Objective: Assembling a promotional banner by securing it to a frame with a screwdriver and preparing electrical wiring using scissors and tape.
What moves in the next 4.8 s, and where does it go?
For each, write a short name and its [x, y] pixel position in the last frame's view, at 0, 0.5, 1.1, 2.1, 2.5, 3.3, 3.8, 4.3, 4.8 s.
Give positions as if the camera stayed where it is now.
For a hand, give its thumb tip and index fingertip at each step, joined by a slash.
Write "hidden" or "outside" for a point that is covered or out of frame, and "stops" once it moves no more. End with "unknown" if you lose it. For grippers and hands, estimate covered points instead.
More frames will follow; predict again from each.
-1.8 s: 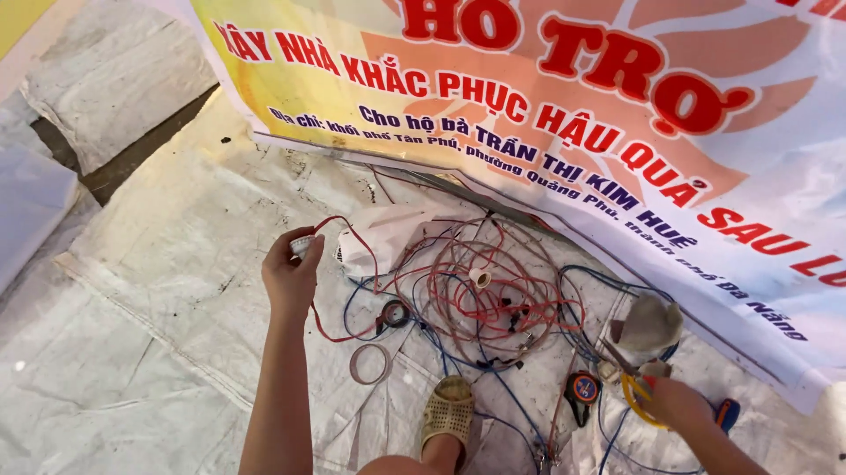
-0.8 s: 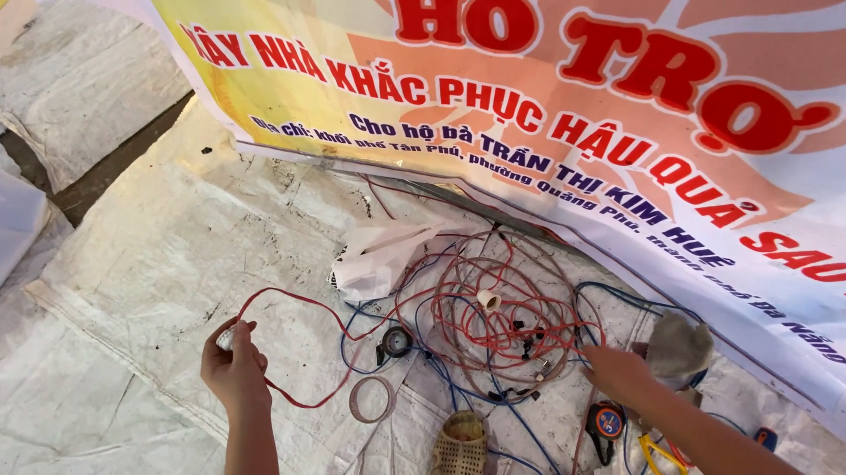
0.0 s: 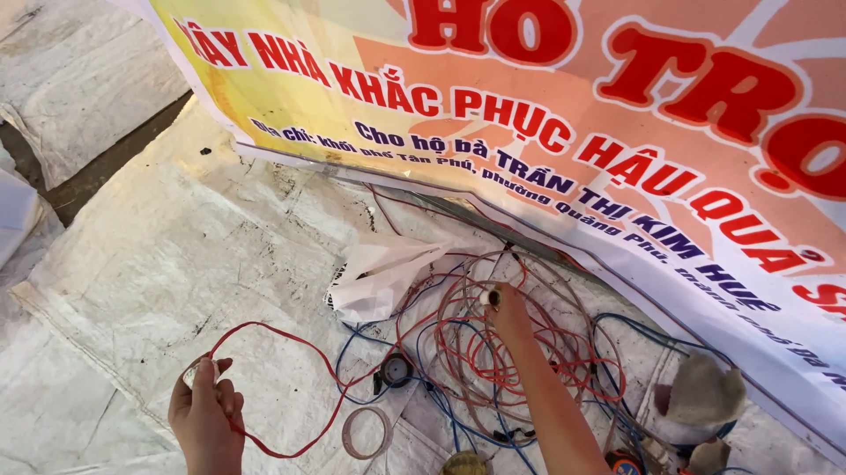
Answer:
white lamp socket body: [193, 375] [278, 351] hidden hidden [469, 415] outside hidden hidden hidden
white lamp socket cap: [490, 297] [479, 312] [474, 321] [341, 338] [405, 394] outside hidden hidden hidden
red socket wire: [307, 344] [346, 336] [411, 429] [207, 314] [592, 453] outside outside outside outside
left hand: [202, 364]/[209, 364] [298, 341]/[280, 322] [419, 343]/[404, 316] [328, 306]/[309, 298] [516, 474]/[480, 391] outside [548, 424]/[570, 379] [486, 330]/[482, 327] [573, 385]/[558, 362]
right hand: [488, 310]/[496, 287] [484, 308]/[494, 311] [481, 321]/[487, 328] [598, 361]/[593, 336] outside/[724, 474] outside unknown

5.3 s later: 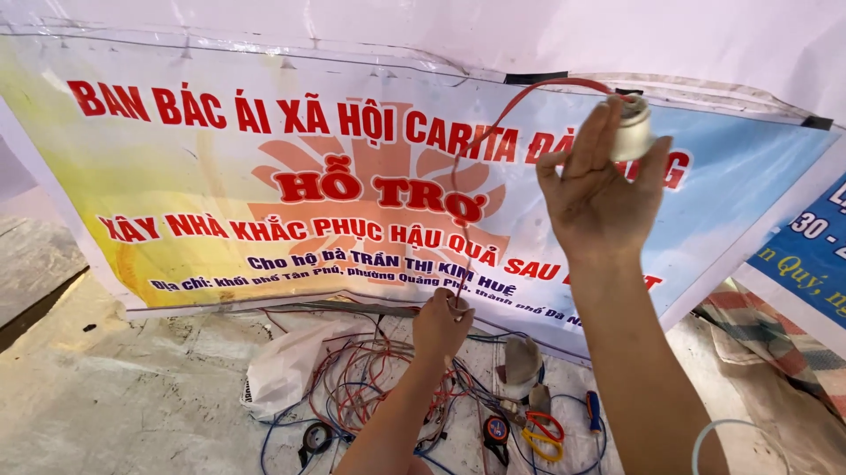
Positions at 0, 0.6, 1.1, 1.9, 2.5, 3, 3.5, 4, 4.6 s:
white lamp socket body: [629, 129] [546, 194] [503, 298] [541, 321] [534, 312] [538, 321] [534, 318] stops
white lamp socket cap: [456, 306] [453, 284] [488, 306] [524, 325] [517, 314] [524, 322] [517, 319] stops
red socket wire: [463, 165] [482, 232] [483, 403] hidden hidden [534, 375] [518, 409] [520, 420] [535, 408]
left hand: [470, 314]/[456, 303] [471, 291]/[451, 273] [505, 314]/[496, 286] [532, 344]/[531, 304] [531, 331]/[521, 294] [525, 337]/[531, 297] [528, 338]/[524, 299] [525, 332]/[519, 290] [523, 329]/[521, 294]
right hand: [672, 139]/[625, 102] [570, 173]/[537, 201] [511, 309]/[509, 284] [548, 304]/[561, 337] [541, 335]/[533, 293] [545, 315]/[548, 342] [536, 342]/[537, 304] [546, 343]/[530, 300] [532, 334]/[538, 289]

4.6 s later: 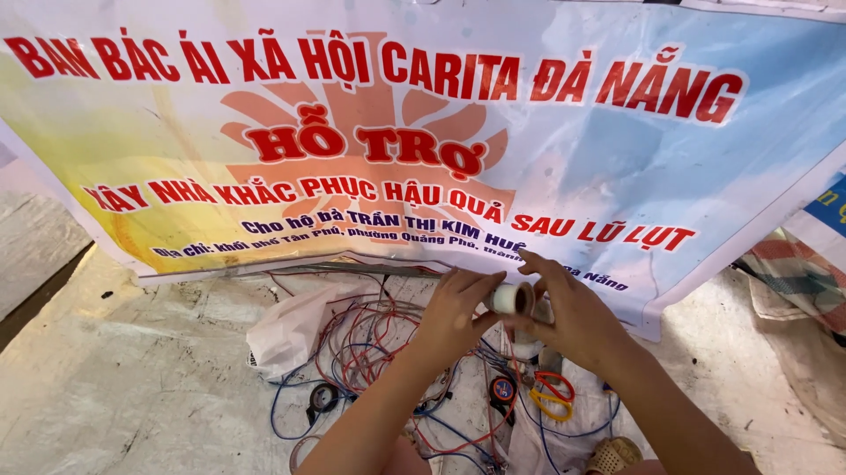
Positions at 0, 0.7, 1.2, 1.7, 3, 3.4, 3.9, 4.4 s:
white lamp socket body: [509, 300] [516, 299] [511, 337] [515, 336] [496, 335] [497, 314] [496, 311] [507, 316]
white lamp socket cap: [490, 300] hidden hidden hidden hidden hidden hidden [491, 319]
red socket wire: [509, 402] [485, 396] [478, 414] [477, 420] [442, 413] [443, 431] hidden hidden
left hand: [504, 311]/[502, 271] [515, 318]/[510, 285] [529, 376]/[536, 345] [529, 366]/[526, 350] [511, 344]/[509, 336] [500, 325]/[498, 308] [506, 332]/[498, 311] [497, 325]/[489, 307]
right hand: [510, 320]/[521, 267] [516, 307]/[528, 279] [523, 334]/[491, 303] [518, 328]/[514, 307] [497, 329]/[498, 309] [500, 298]/[509, 291] [503, 343]/[496, 283] [502, 338]/[521, 304]

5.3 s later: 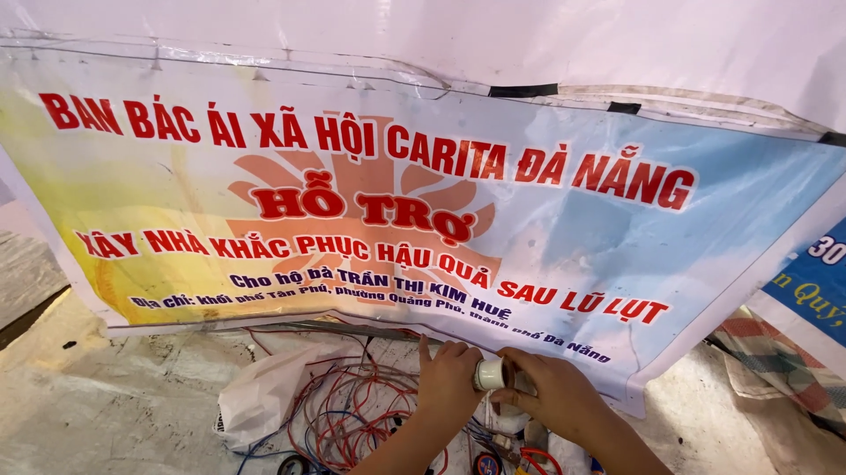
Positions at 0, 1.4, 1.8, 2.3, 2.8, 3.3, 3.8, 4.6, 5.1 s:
white lamp socket body: [493, 375] [347, 329] [282, 345] [203, 375] [264, 361] [311, 351] [432, 320] [401, 316] [400, 319]
white lamp socket cap: [478, 376] [371, 339] [309, 349] [236, 368] hidden hidden hidden hidden hidden
red socket wire: hidden [437, 385] [459, 388] [468, 377] [550, 463] [665, 412] [646, 427] [655, 434] [667, 445]
left hand: [484, 389]/[478, 366] [362, 314]/[388, 332] [283, 323]/[320, 338] [188, 362]/[244, 361] [146, 406]/[155, 420] [341, 347]/[340, 341] [479, 322]/[461, 318] [444, 317]/[425, 311] [442, 325]/[429, 312]
right hand: [492, 400]/[502, 357] [498, 453]/[500, 449] [582, 409]/[583, 409] [679, 380]/[688, 380] [733, 393]/[725, 415] [639, 323]/[602, 326] [608, 325]/[582, 332] [618, 326]/[591, 335] [627, 327]/[599, 335]

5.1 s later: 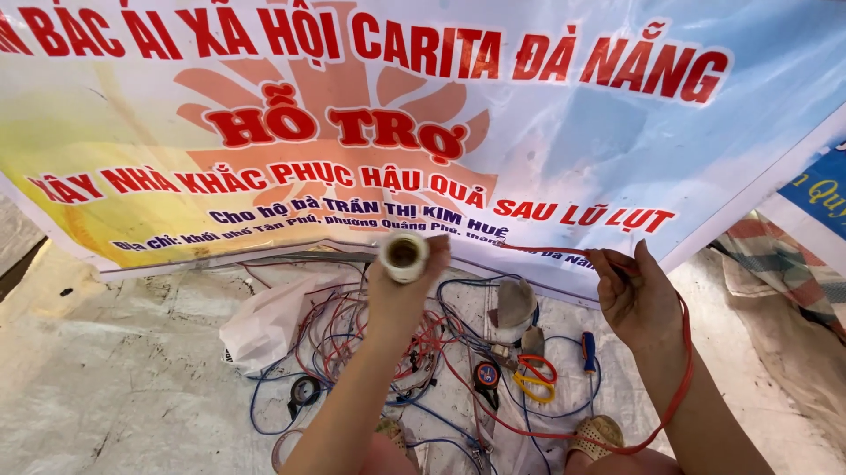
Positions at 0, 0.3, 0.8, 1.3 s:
white lamp socket body: [403, 255] [441, 261] [417, 258] [371, 247]
left hand: [451, 257]/[435, 245] [484, 268]/[465, 256] [462, 260]/[454, 259] [425, 249]/[403, 245]

